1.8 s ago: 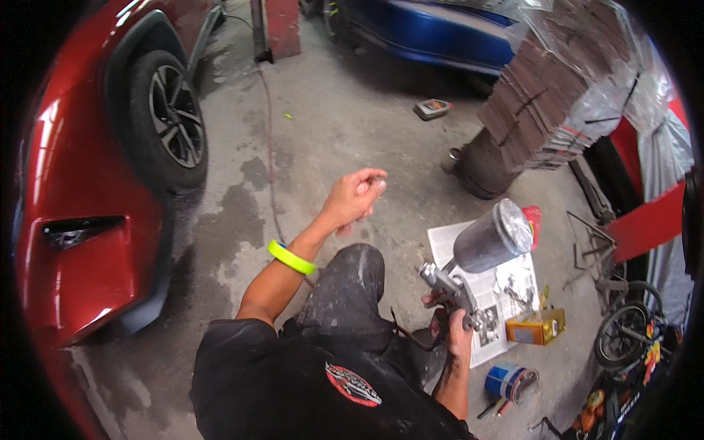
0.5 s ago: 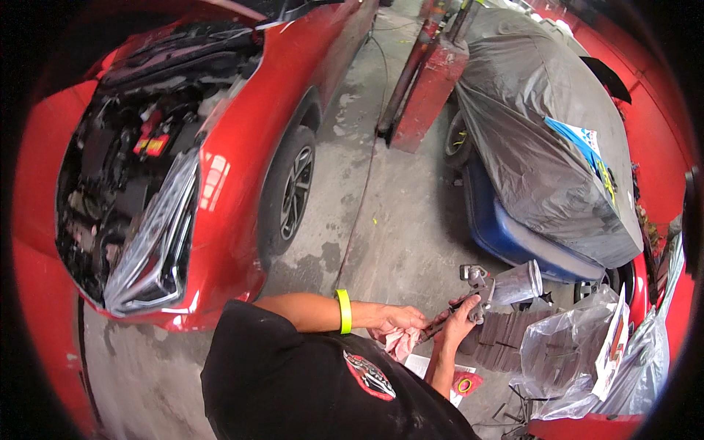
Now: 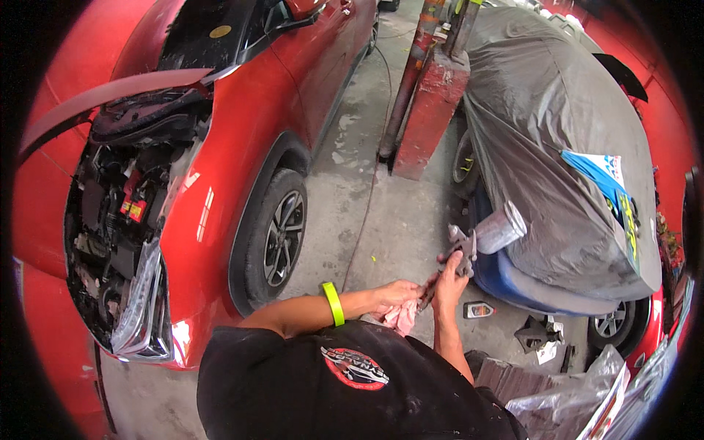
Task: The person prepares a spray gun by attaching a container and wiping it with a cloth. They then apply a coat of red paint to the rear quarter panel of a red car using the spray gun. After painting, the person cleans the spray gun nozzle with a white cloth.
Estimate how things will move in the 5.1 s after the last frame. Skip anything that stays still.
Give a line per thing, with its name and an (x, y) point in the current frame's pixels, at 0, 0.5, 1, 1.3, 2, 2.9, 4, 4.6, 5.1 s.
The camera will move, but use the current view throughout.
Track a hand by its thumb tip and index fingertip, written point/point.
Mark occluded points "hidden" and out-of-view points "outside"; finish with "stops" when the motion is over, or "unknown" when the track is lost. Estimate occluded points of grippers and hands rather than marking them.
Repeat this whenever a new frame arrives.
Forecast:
metal spray gun with paint cup: (476, 244) (425, 115) (398, 51) (398, 4) outside outside outside outside outside
pink wiping cloth: (401, 316) (385, 196) (348, 138) (308, 146) hidden (399, 15) outside outside outside
long air hose: (424, 302) (399, 177) (387, 86) (375, 41) (396, 18) outside outside stops
left hand: (421, 294)/(422, 301) (401, 178)/(404, 180) (350, 138)/(353, 144) (327, 136)/(329, 144) (344, 72)/(346, 77) (397, 12)/(396, 14) outside outside outside
right hand: (459, 254)/(444, 261) (412, 123)/(406, 136) (390, 55)/(388, 62) (391, 6)/(388, 12) outside/(410, 4) outside outside outside outside

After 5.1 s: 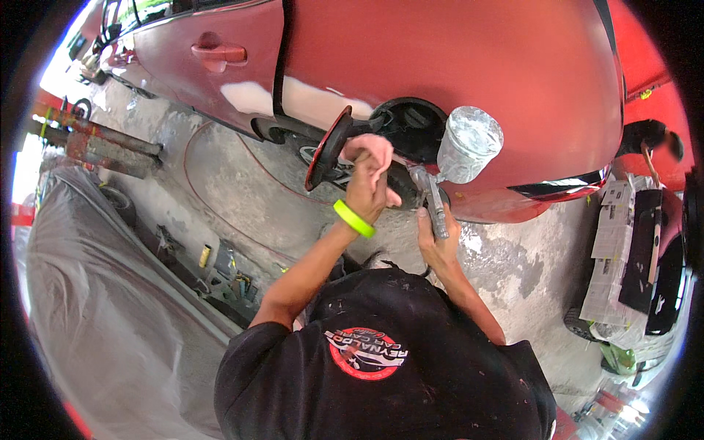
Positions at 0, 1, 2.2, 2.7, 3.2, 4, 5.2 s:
metal spray gun with paint cup: (445, 176) (495, 186) (516, 201) (519, 204) (400, 138) (371, 167) (411, 123)
pink wiping cloth: (372, 154) (431, 165) (398, 115) (425, 145) (337, 231) (347, 177) (304, 244)
long air hose: (421, 275) (438, 278) (457, 289) (454, 288) (422, 262) (398, 257) (418, 244)
left hand: (381, 174)/(377, 158) (433, 175)/(433, 166) (422, 126)/(415, 111) (437, 174)/(443, 165) (317, 212)/(322, 201) (336, 169)/(354, 151) (289, 219)/(310, 227)
right hand: (420, 211)/(428, 204) (462, 213)/(458, 214) (490, 228)/(481, 230) (490, 230)/(482, 228) (396, 181)/(395, 172) (371, 205)/(376, 195) (396, 164)/(395, 158)

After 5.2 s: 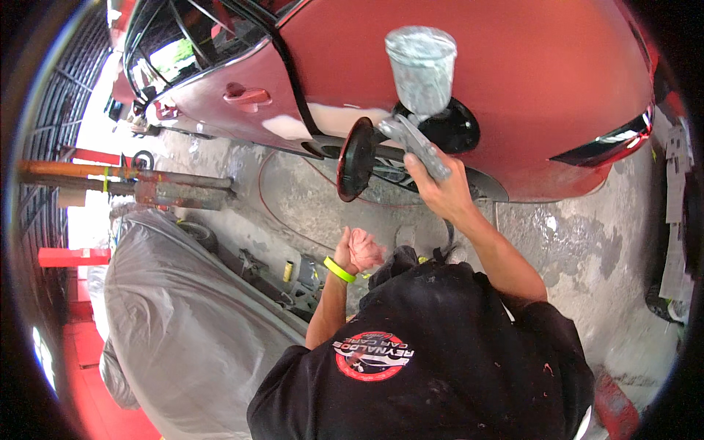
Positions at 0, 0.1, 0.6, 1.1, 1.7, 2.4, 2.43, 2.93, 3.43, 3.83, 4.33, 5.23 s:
metal spray gun with paint cup: (416, 119) (398, 128) (419, 187) (433, 152) (491, 168) (525, 176) (531, 180) (526, 164) (562, 205) (509, 143) (445, 119) (546, 166)
pink wiping cloth: (365, 250) (368, 257) (380, 249) (393, 242) (410, 144) (438, 161) (444, 161) (458, 171) (472, 180) (427, 195) (394, 165) (469, 131)
long air hose: (449, 236) (446, 240) (426, 262) (446, 261) (470, 263) (495, 270) (497, 271) (491, 277) (495, 284) (480, 262) (456, 248) (502, 279)
left hand: (349, 228)/(368, 233) (351, 234)/(373, 241) (368, 227)/(387, 234) (385, 221)/(397, 229) (416, 149)/(409, 146) (442, 155)/(439, 153) (445, 154)/(442, 152) (479, 142)/(481, 145) (429, 168)/(437, 156) (422, 189)/(439, 181) (418, 174)/(419, 159) (487, 164)/(486, 145)
right hand: (409, 162)/(413, 156) (399, 170)/(402, 164) (417, 225)/(424, 216) (425, 188)/(434, 180) (475, 213)/(475, 209) (503, 215)/(502, 217) (507, 215)/(505, 218) (505, 202)/(506, 196) (519, 238)/(519, 231) (488, 182)/(494, 176) (438, 162)/(445, 152) (519, 209)/(521, 205)

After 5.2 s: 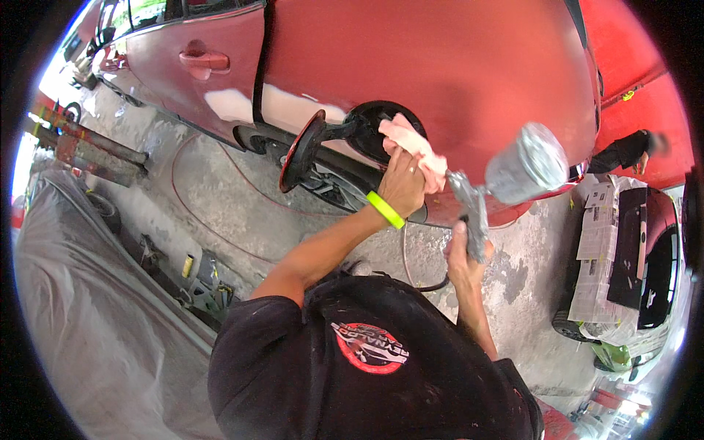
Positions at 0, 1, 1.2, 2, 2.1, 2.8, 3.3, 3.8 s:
metal spray gun with paint cup: (486, 191) (376, 128) (376, 142) (407, 180) (414, 184) (414, 130) (380, 148) (398, 176)
pink wiping cloth: (416, 148) (312, 244) (314, 241) stops
long air hose: (432, 287) (377, 247) (380, 255) (396, 276) (399, 278) (388, 249) (388, 261) (400, 278)
left hand: (425, 182)/(429, 164) (320, 247)/(316, 249) (322, 246)/(318, 245) (327, 248)/(323, 247) stops
right hand: (455, 225)/(455, 222) (364, 163)/(375, 155) (367, 177)/(378, 167) (393, 213)/(404, 204) (399, 216)/(410, 207) (392, 165)/(403, 159) (372, 184)/(381, 175) (389, 209)/(396, 201)

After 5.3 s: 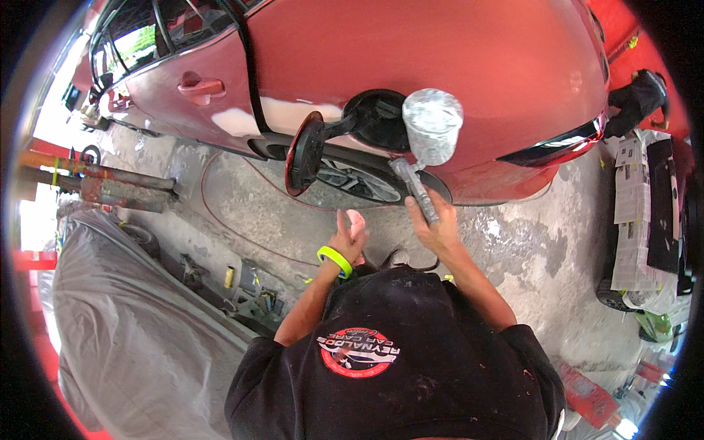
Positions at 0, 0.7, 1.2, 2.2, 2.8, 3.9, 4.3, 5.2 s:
metal spray gun with paint cup: (419, 163) (388, 150) (380, 145) (412, 163) (425, 180) (422, 179) (418, 175) (440, 140)
pink wiping cloth: (356, 225) (373, 170) (369, 170) (388, 175) (388, 207) (298, 222) stops
long air hose: (428, 268) (414, 261) (412, 256) (427, 263) (392, 261) (361, 243) (363, 248) (364, 221)
left hand: (361, 234)/(341, 212) (370, 178)/(356, 143) (367, 176)/(351, 140) (388, 185)/(375, 150) (386, 214)/(388, 182) (300, 219)/(291, 220) (301, 227)/(296, 229) (300, 224)/(297, 226)
right hand: (409, 202)/(420, 185) (381, 184)/(392, 181) (373, 177)/(383, 171) (401, 195)/(412, 189) (401, 202)/(408, 198) (394, 191)/(397, 199) (388, 186)/(393, 195) (403, 150)/(404, 160)

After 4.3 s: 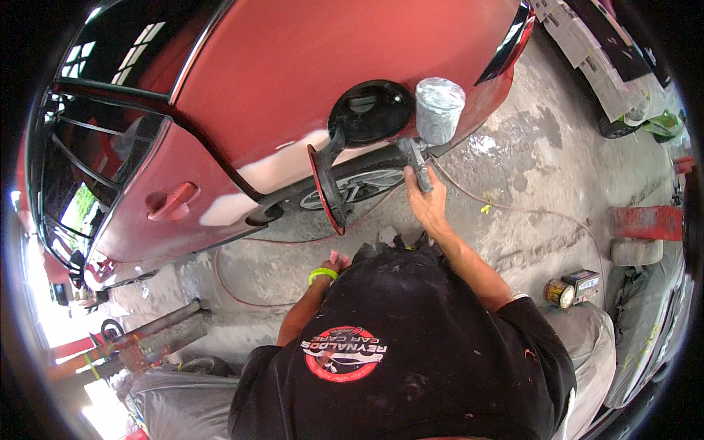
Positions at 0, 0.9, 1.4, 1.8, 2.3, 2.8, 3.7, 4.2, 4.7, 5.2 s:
metal spray gun with paint cup: (425, 142) (429, 99) (370, 110) (358, 123) (405, 95) (444, 129) (372, 152) (371, 154) (410, 151) (432, 151)
pink wiping cloth: (338, 261) (332, 260) (334, 263) (334, 263) (338, 259) (338, 256) (334, 265) (336, 261) (342, 250) (389, 203)
long air hose: (425, 235) (415, 212) (413, 224) (415, 233) (415, 218) (445, 231) (415, 238) (419, 241) (418, 236) hidden
left hand: (341, 260)/(337, 265) (337, 258)/(335, 262) (334, 258)/(339, 261) (338, 260)/(339, 261) (340, 256)/(343, 261) (339, 253)/(340, 254) (333, 259)/(335, 265) (332, 255)/(337, 261) (347, 246)/(341, 249) (370, 186)/(383, 180)
right hand: (408, 168)/(414, 174) (407, 128)/(408, 136) (366, 147)/(374, 148) (360, 160)/(366, 155) (388, 131)/(395, 137) (428, 158)/(434, 164) (374, 186)/(381, 176) (372, 188)/(379, 177) (400, 184)/(408, 177) (427, 189)/(429, 179)

